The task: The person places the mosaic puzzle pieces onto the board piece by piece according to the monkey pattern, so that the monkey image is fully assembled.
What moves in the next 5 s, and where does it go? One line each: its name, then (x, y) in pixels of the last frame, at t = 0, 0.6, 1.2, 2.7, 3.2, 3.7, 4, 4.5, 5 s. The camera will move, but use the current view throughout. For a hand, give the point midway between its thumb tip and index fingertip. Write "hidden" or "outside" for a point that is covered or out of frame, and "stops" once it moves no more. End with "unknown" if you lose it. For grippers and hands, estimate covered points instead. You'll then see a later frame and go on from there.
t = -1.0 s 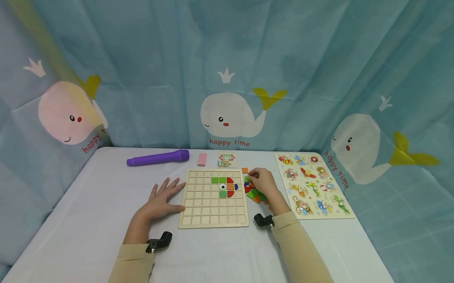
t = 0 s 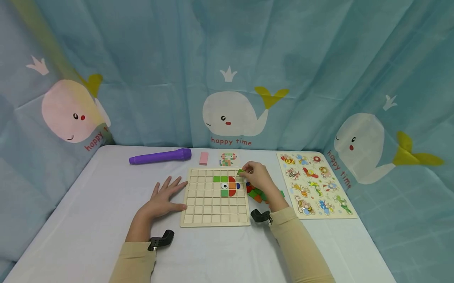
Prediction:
green square tile: (241, 172) (220, 173) (209, 178) stops
red quarter-circle tile: (250, 189) (250, 189) (250, 189) hidden (249, 189) (250, 187) (251, 186) (243, 180) (230, 171)
right hand: (236, 174) (216, 172) (205, 176) (227, 180) (242, 188) (244, 190) (246, 190) (236, 179) (222, 175)

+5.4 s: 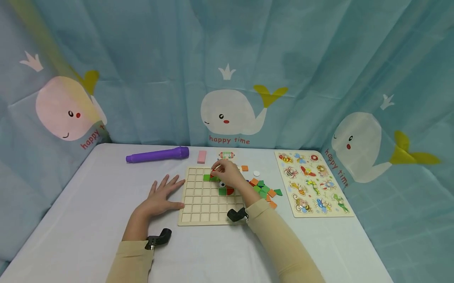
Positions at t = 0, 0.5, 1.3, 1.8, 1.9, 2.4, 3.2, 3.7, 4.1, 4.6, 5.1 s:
red quarter-circle tile: (213, 175) (201, 175) stops
orange square tile: (254, 182) (254, 182) (254, 182) (254, 182) (254, 182) (254, 181) (254, 181) (252, 179) (233, 177) (211, 181) (200, 183)
right hand: (207, 172) (195, 174) (194, 176) (204, 177) (207, 178) (226, 179) (248, 181) (243, 181) (228, 179) (206, 180) (195, 182)

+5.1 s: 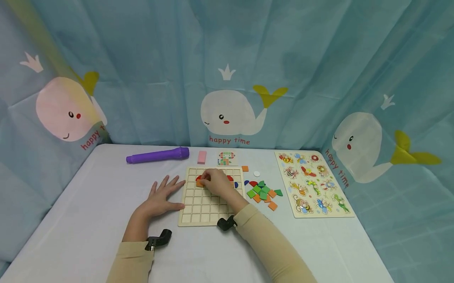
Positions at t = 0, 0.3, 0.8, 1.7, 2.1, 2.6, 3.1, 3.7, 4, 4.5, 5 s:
blue semicircle tile: (246, 182) (246, 182) (246, 182) hidden hidden (247, 181) (244, 173) (221, 176) (210, 179) (197, 183) (193, 184)
right hand: (195, 182) (193, 185) (198, 181) (225, 180) (238, 180) (240, 184) (238, 176) (215, 177) (204, 178) (191, 182) (185, 183)

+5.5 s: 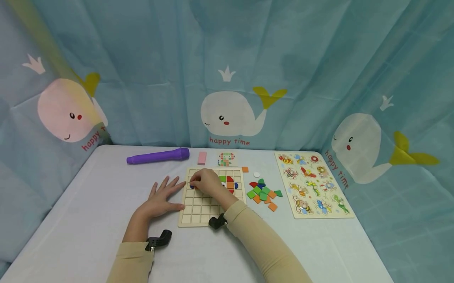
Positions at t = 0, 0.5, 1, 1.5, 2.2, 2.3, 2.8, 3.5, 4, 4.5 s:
round white eye tile: (257, 175) (257, 175) (257, 175) (257, 175) (256, 174) (256, 174) (256, 174) (253, 175) (243, 175) (231, 178)
right hand: (184, 184) (186, 186) (196, 181) (214, 176) (236, 174) (239, 174) (249, 175) (250, 171) (239, 173) (226, 177)

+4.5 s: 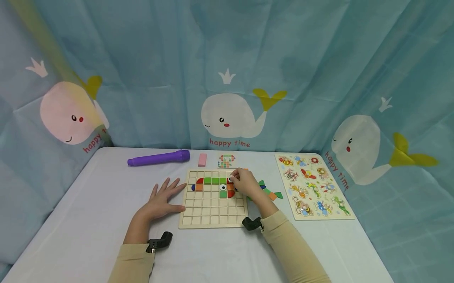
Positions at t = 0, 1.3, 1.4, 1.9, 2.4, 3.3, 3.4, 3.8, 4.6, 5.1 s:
round white eye tile: (231, 179) (207, 187) stops
green square tile: (252, 196) (252, 196) (252, 196) (252, 196) (251, 196) (251, 195) (251, 194) (249, 193) (227, 190) (216, 192)
right hand: (226, 179) (202, 187) (202, 187) (207, 185) (223, 185) (246, 194) (246, 197) (245, 194) (222, 190) (211, 190)

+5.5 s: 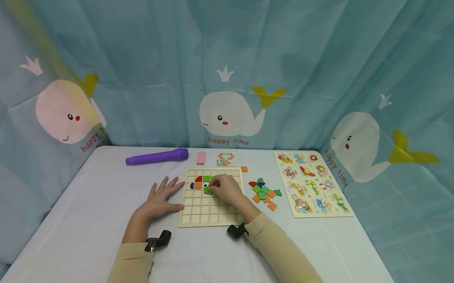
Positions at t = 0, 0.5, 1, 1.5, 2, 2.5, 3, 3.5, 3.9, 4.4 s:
red quarter-circle tile: (253, 184) (253, 184) (253, 184) (253, 184) (252, 183) (251, 183) (246, 177) (231, 178) (218, 183) (203, 188)
right hand: (203, 190) (201, 193) (205, 188) (218, 184) (235, 182) (247, 185) (240, 181) (221, 182) (211, 186) (198, 189)

